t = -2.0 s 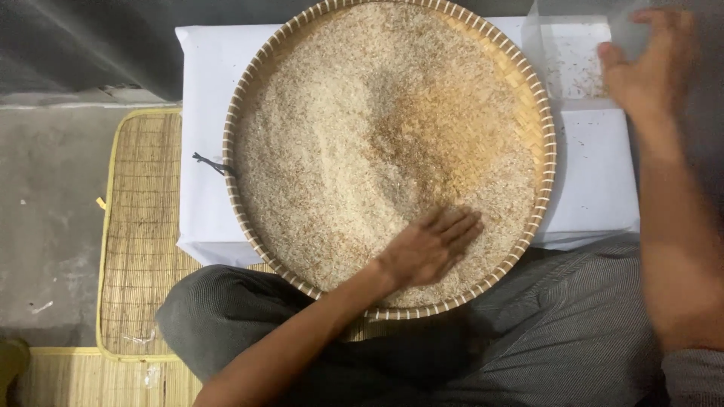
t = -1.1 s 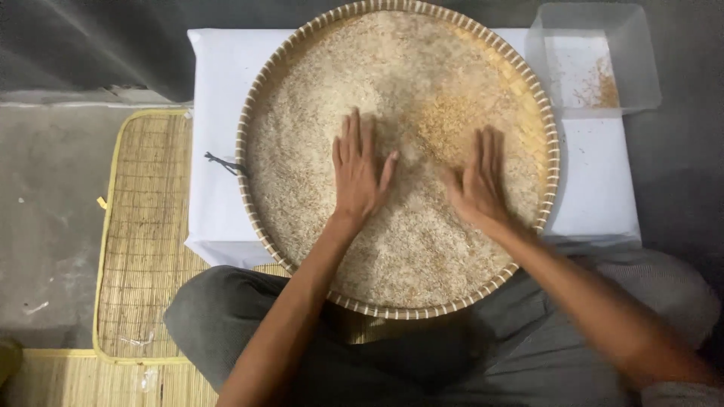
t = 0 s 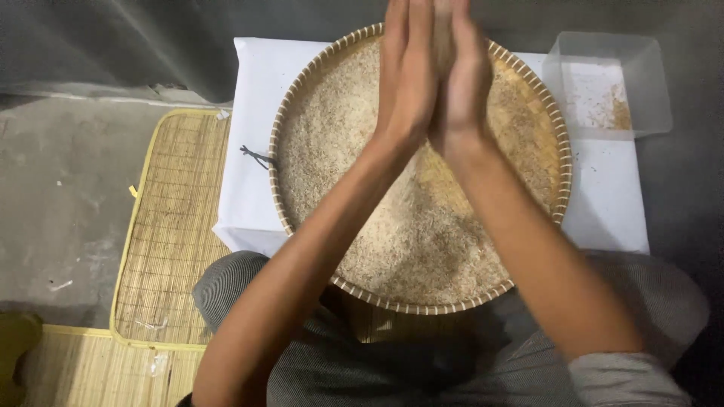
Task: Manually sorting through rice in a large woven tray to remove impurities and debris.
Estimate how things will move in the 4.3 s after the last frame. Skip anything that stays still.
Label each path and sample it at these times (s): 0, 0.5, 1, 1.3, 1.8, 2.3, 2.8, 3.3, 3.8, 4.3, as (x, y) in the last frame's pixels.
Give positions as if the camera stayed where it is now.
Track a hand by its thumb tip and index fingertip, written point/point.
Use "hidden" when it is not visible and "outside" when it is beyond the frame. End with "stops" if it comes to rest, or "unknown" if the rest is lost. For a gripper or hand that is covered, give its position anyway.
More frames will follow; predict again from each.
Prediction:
handful of white rice grains: (441, 51) (422, 127) (422, 117) hidden hidden hidden hidden hidden hidden hidden
left hand: (423, 6)/outside outside (326, 66)/(330, 29) (345, 86)/(349, 45) (440, 21)/outside (400, 167)/(395, 138) (400, 181)/(399, 162) (405, 178)/(411, 162) (401, 162)/(403, 160) (428, 184)/(436, 185)
right hand: (433, 79)/(432, 52) (456, 6)/outside outside outside outside (467, 154)/(447, 132) (453, 199)/(445, 180) (463, 180)/(451, 170) (632, 99)/(625, 91) (537, 139)/(527, 119)

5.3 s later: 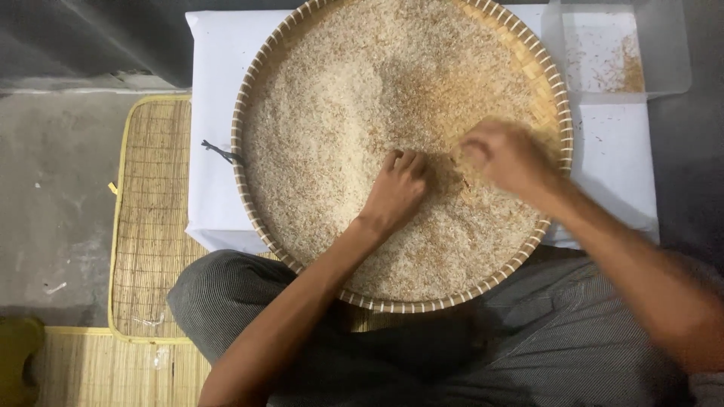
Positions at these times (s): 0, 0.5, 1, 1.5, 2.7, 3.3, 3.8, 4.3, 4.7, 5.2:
left hand: (416, 181)/(422, 176) (387, 146)/(396, 155) (408, 138)/(409, 139) (409, 135)/(412, 133) (412, 139)/(417, 138) (414, 144)/(417, 134) (397, 148)/(401, 123) (367, 138)/(370, 147) (369, 139)/(380, 129) (383, 143)/(386, 139)
right hand: (476, 147)/(466, 145) (641, 61)/(657, 19) (419, 143)/(407, 116) (424, 132)/(415, 127) (429, 136)/(421, 131) (427, 133)/(422, 131) (446, 110)/(444, 114) (605, 56)/(641, 15) (436, 107)/(415, 93) (430, 107)/(420, 102)

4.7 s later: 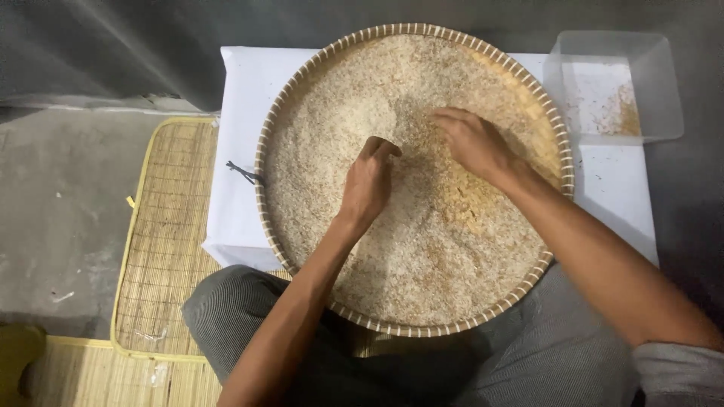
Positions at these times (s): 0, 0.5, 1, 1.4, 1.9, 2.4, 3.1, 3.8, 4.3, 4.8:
left hand: (388, 162)/(398, 154) (400, 167)/(403, 163) (398, 162)/(397, 166) (388, 161)/(393, 168) (395, 165)/(396, 161) (397, 169)/(404, 160) (395, 174)/(404, 169) (396, 169)/(401, 167) (389, 164)/(393, 163) (391, 171)/(392, 168)
right hand: (451, 136)/(431, 123) (445, 137)/(435, 131) (521, 107)/(521, 93) (631, 103)/(640, 75) (452, 139)/(437, 123) (443, 139)/(436, 132) (459, 132)/(456, 117) (491, 120)/(487, 93) (662, 89)/(659, 78) (444, 151)/(434, 143)

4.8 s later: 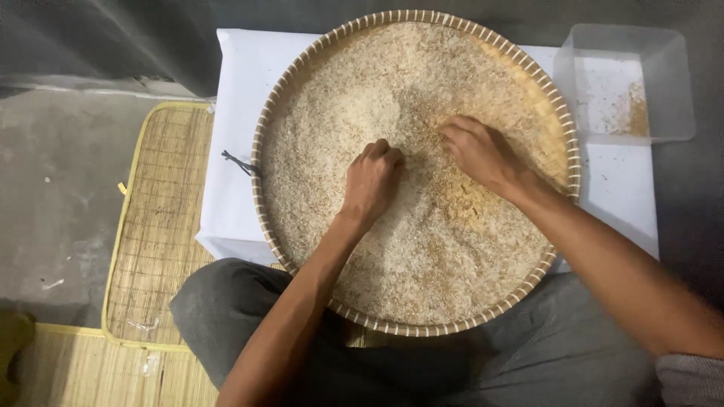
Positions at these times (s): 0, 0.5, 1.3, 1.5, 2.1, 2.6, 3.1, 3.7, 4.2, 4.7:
left hand: (397, 166)/(399, 164) (396, 166)/(401, 166) (400, 160)/(400, 169) (400, 159)/(406, 161) (407, 170)/(408, 168) (416, 164)/(419, 163) (386, 148)/(395, 150) (405, 169)/(409, 157) (406, 164)/(414, 160) (415, 151)/(419, 152)
right hand: (452, 147)/(442, 138) (453, 134)/(445, 126) (672, 83)/(661, 68) (566, 90)/(553, 70) (440, 143)/(433, 139) (495, 120)/(493, 105) (652, 100)/(647, 83) (446, 154)/(439, 152) (465, 137)/(467, 112) (520, 111)/(518, 92)

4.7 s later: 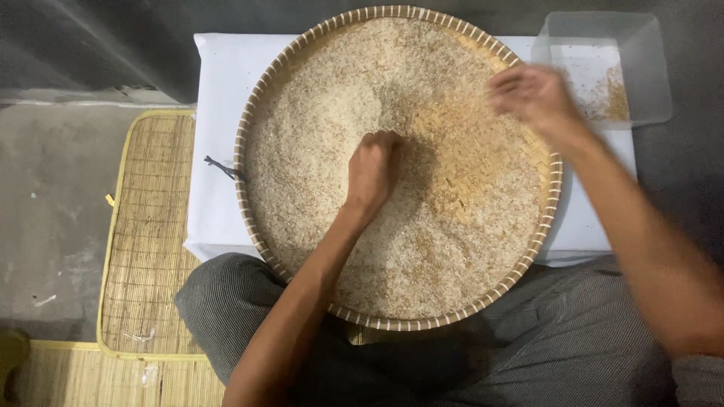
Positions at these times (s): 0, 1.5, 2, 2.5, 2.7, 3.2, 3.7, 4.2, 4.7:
left hand: (398, 146)/(403, 148) (406, 145)/(406, 122) (373, 144)/(378, 132) (370, 152)/(367, 162) (355, 150)/(353, 140) (370, 153)/(367, 145) (369, 155)/(368, 148) (361, 151)/(368, 141) (391, 154)/(398, 144)
right hand: (499, 102)/(496, 83) (419, 145)/(412, 144) (551, 81)/(544, 80) (508, 91)/(504, 78) (425, 142)/(411, 138) (431, 138)/(422, 114) (435, 131)/(438, 87) (454, 119)/(447, 75) (556, 61)/(563, 27)

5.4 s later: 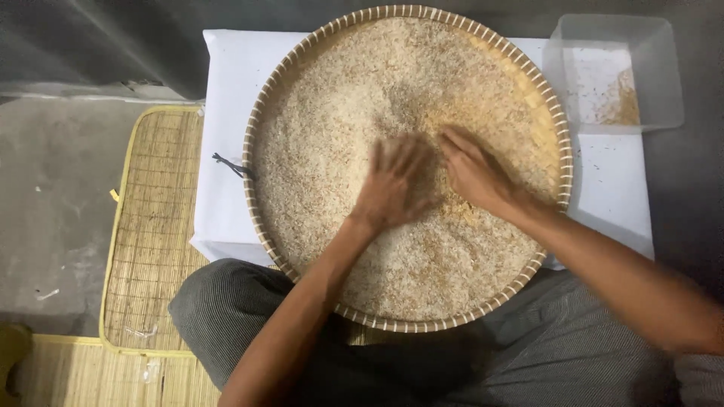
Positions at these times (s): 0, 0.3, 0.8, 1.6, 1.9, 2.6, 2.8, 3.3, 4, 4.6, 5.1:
left hand: (443, 197)/(428, 144) (446, 205)/(432, 153) (441, 194)/(421, 148) (441, 194)/(425, 152) (446, 205)/(432, 161) (437, 190)/(421, 148) (460, 220)/(452, 171) (453, 214)/(436, 152) (426, 190)/(420, 172) (422, 182)/(426, 168) (428, 181)/(429, 170)
right hand: (449, 164)/(437, 140) (457, 157)/(444, 151) (470, 134)/(461, 118) (474, 132)/(459, 125) (469, 140)/(455, 123) (482, 136)/(476, 127) (493, 131)/(489, 124) (653, 93)/(651, 81) (467, 159)/(462, 155) (484, 145)/(473, 141) (510, 119)/(503, 108)

